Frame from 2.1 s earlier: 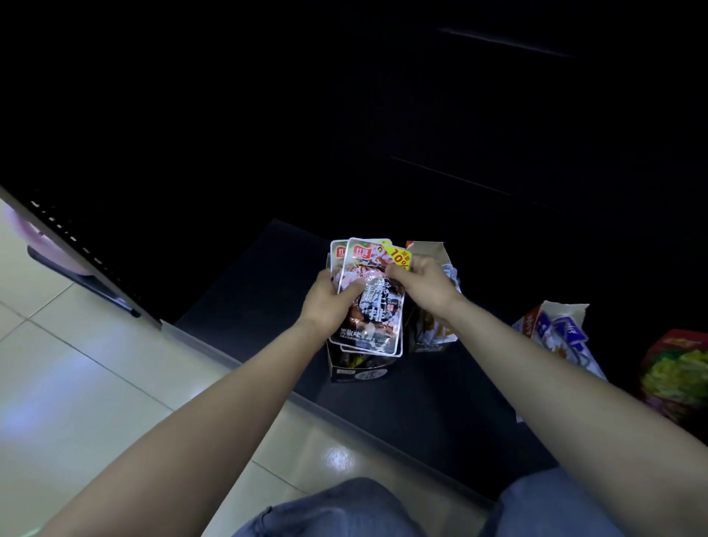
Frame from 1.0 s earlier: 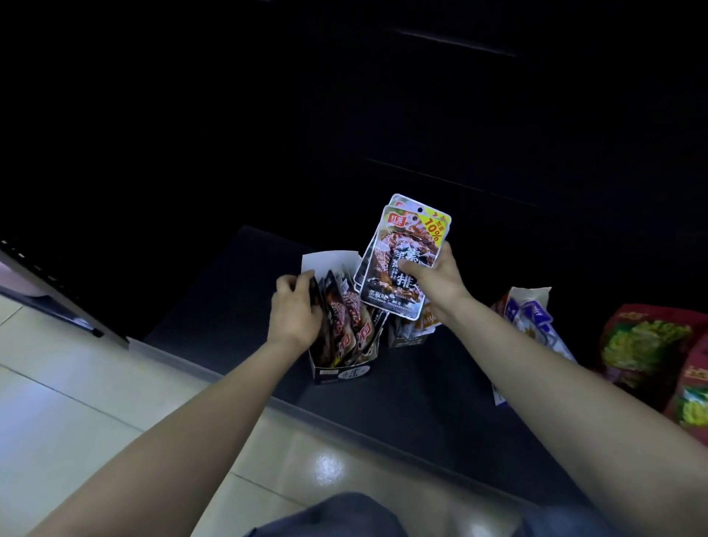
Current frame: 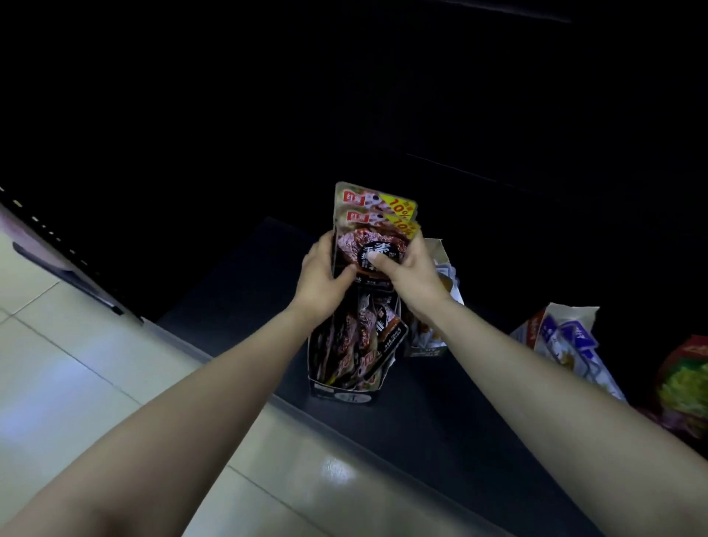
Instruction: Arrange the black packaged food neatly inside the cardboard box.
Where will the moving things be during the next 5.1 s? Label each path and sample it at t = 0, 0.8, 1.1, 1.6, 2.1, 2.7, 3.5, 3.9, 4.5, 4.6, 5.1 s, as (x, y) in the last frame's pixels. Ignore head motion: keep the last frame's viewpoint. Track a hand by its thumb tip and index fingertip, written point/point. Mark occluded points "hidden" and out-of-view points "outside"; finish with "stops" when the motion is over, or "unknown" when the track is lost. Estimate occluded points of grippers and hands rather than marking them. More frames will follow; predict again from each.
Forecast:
stack of black snack packets: (373, 238) (370, 254) (367, 260) (369, 264) (362, 251) hidden hidden (368, 261) (358, 262) stops
black snack packet: hidden hidden hidden (384, 316) (429, 288) (382, 254) (372, 253) (377, 251) hidden hidden hidden
left hand: (359, 264)/(344, 231) (349, 270)/(337, 250) (360, 266)/(345, 253) (364, 258)/(344, 250) (356, 252)/(372, 252) (357, 248)/(353, 242) (339, 255)/(336, 256) (361, 264)/(355, 258) (344, 317)/(339, 315) (336, 292)/(334, 300) (351, 263)/(345, 282)
right hand: (371, 256)/(388, 222) (381, 267)/(395, 266) (379, 276)/(399, 268) (391, 299)/(402, 307) (451, 259)/(465, 257) (402, 275)/(408, 265) (389, 274)/(396, 269) (397, 259)/(409, 256) (393, 281)/(395, 269) (387, 285)/(389, 257) (334, 329)/(360, 267)

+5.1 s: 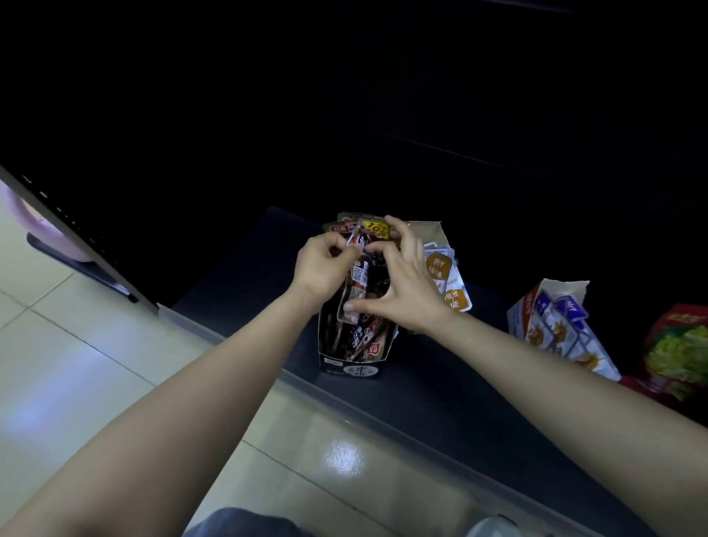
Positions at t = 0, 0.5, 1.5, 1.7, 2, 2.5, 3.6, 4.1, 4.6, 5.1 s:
black snack packet: (355, 277) (380, 274) (361, 266) (359, 264) (359, 287) (370, 262) hidden hidden hidden hidden
black snack packet: hidden hidden (423, 283) (468, 211) (390, 243) (365, 250) hidden hidden hidden hidden
left hand: (357, 243)/(352, 261) (358, 262)/(371, 243) (351, 253)/(342, 249) (350, 253)/(346, 240) (352, 251)/(352, 241) (361, 251)/(357, 235) (355, 254)/(332, 219) (353, 260)/(334, 233) (351, 265)/(333, 234) (362, 246)/(348, 226)
right hand: (343, 303)/(365, 247) (395, 267)/(392, 265) (446, 251)/(447, 246) (496, 232)/(496, 208) (424, 268)/(426, 262) (385, 256)/(394, 252) (386, 248)/(396, 241) (374, 248)/(389, 222) (377, 246)/(386, 222) (383, 254)/(394, 216)

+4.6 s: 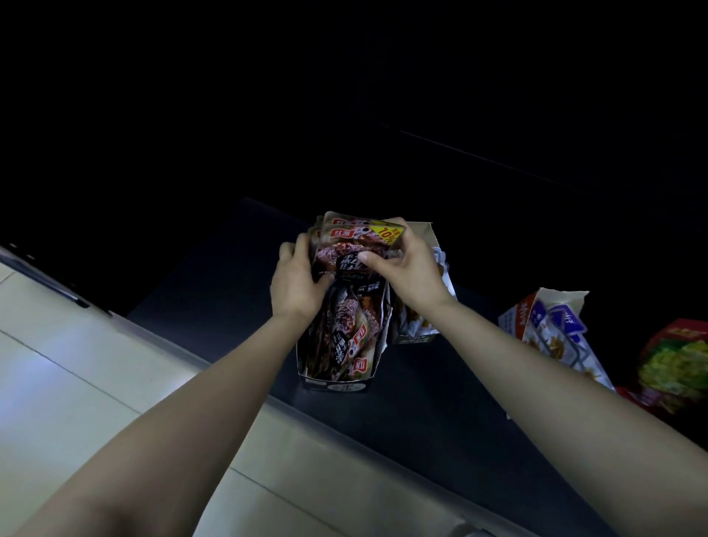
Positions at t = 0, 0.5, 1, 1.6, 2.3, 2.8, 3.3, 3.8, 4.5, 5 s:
stack of black snack packets: (356, 247) (358, 248) (360, 247) (354, 250) (348, 263) (345, 264) (355, 265) (363, 269) (349, 263) (313, 257)
black snack packet: hidden hidden hidden hidden hidden hidden hidden (352, 334) (349, 310) (374, 247)
left hand: (331, 271)/(312, 236) (343, 253)/(328, 229) (340, 265)/(329, 219) (337, 269)/(318, 227) (324, 279)/(313, 253) (321, 281)/(310, 273) (336, 258)/(313, 251) (338, 262)/(324, 266) (329, 264)/(320, 256) (312, 258)/(327, 267)
right hand: (361, 254)/(371, 226) (367, 262)/(380, 219) (372, 259)/(376, 232) (372, 257)/(372, 246) (371, 266)/(365, 247) (366, 269)/(377, 245) (387, 251)/(412, 257) (379, 353)/(343, 324) (369, 284)/(359, 276) (391, 241)/(389, 233)

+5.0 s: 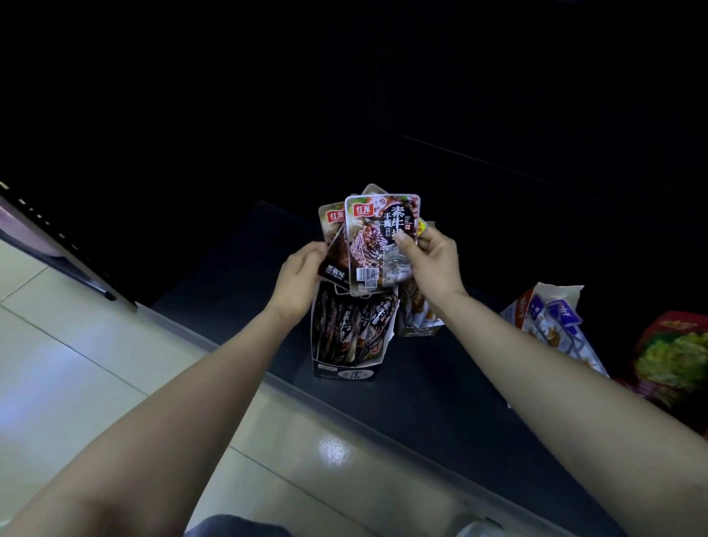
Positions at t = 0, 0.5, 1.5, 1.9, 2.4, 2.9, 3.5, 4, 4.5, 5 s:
stack of black snack packets: (337, 227) (368, 221) (368, 221) (368, 221) (368, 221) (368, 221) (368, 221) (368, 221) (368, 221) (414, 275)
black snack packet: (382, 241) (417, 241) (390, 269) (405, 248) (415, 255) (409, 272) (418, 272) (372, 279) (403, 244) (399, 273)
black snack packet: (336, 261) (356, 266) (335, 270) (350, 265) (352, 268) (353, 295) (364, 272) (336, 278) (379, 213) hidden
black snack packet: hidden hidden (352, 343) (352, 343) (352, 343) (352, 343) (352, 343) (352, 343) (368, 317) (358, 292)
left hand: (325, 251)/(338, 260) (334, 256)/(331, 241) (339, 230)/(336, 223) (344, 275)/(337, 241) (324, 253)/(324, 244) (347, 270)/(354, 278) (349, 269)/(355, 273) (346, 270)/(348, 259) (340, 273)/(334, 254) (334, 265)/(333, 265)
right hand: (397, 236)/(396, 229) (432, 232)/(436, 227) (400, 251)/(410, 251) (424, 242)/(425, 242) (430, 238)/(430, 231) (419, 252)/(418, 241) (413, 256)/(429, 257) (387, 272)/(388, 246) (423, 239)/(428, 236) (414, 258)/(419, 257)

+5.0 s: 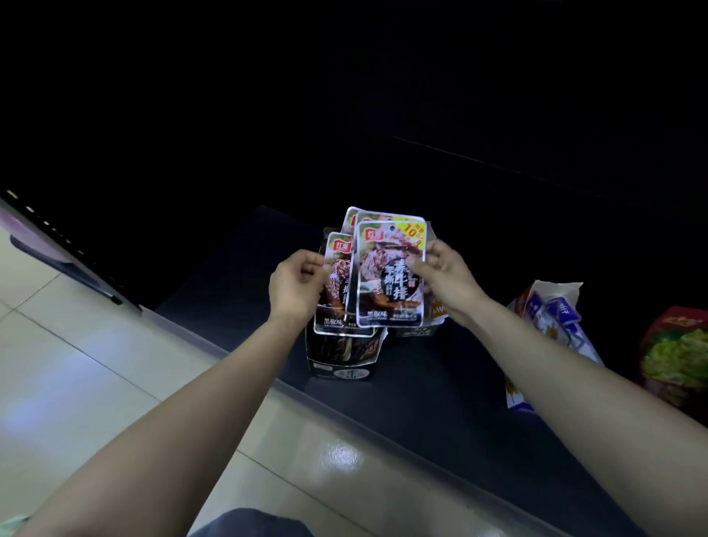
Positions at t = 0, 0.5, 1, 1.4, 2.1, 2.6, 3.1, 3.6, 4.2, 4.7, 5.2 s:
stack of black snack packets: (387, 269) (373, 249) (364, 255) (358, 251) (380, 257) (372, 253) (374, 253) (358, 279) (352, 275) (352, 263) (349, 259)
black cardboard display box: (344, 352) (344, 352) (344, 352) (347, 338) (360, 341) (357, 341) (356, 347) (334, 364) (333, 354) (317, 368) (317, 368)
bunch of black snack packets: hidden hidden hidden hidden hidden hidden (340, 334) (326, 342) (326, 331) (323, 316) (313, 318)
left hand: (328, 265)/(326, 266) (358, 261)/(330, 234) (349, 267)/(327, 254) (331, 327)/(307, 297) (370, 348)/(305, 317) (337, 328)/(312, 311) (330, 335)/(316, 343) (312, 343)/(288, 347) (305, 311)/(297, 320) (301, 301)/(281, 313) (286, 310)/(275, 315)
right hand: (407, 257)/(411, 256) (390, 239)/(398, 233) (375, 258)/(400, 232) (380, 240)/(396, 223) (379, 249)/(392, 231) (379, 245)/(391, 227) (382, 240)/(389, 227) (376, 251)/(382, 233) (371, 249)/(371, 230) (377, 241)/(379, 228) (382, 229)/(384, 219)

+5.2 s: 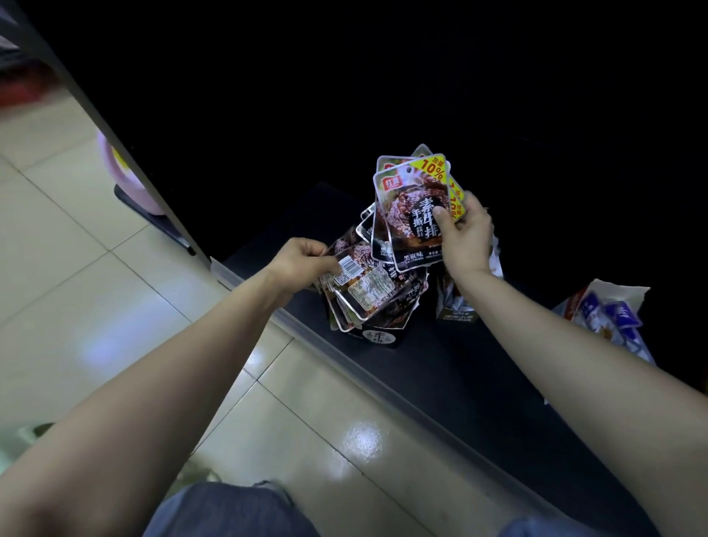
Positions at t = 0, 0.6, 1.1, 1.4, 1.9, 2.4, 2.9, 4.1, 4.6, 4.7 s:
stack of black snack packets: (413, 214) (425, 208) (425, 213) (428, 209) (445, 221) (419, 231) (407, 245) (448, 206) (421, 207) (419, 211)
bunch of black snack packets: (363, 282) (354, 277) (331, 277) (328, 268) (343, 242) (341, 245) (348, 257) (341, 240) (320, 247) (322, 247)
left hand: (339, 271)/(329, 274) (323, 268)/(320, 270) (299, 277)/(299, 274) (292, 270)/(285, 271) (307, 247)/(306, 249) (312, 249)/(307, 254) (328, 255)/(322, 259) (308, 247)/(299, 255) (288, 258)/(283, 262) (292, 260)/(288, 263)
right hand: (439, 207)/(442, 198) (454, 200)/(466, 182) (453, 205)/(464, 187) (457, 201)/(472, 182) (473, 204)/(475, 202) (450, 224)/(458, 218) (430, 229)/(414, 230) (428, 216)/(457, 215) (406, 218)/(431, 218) (403, 225)/(427, 222)

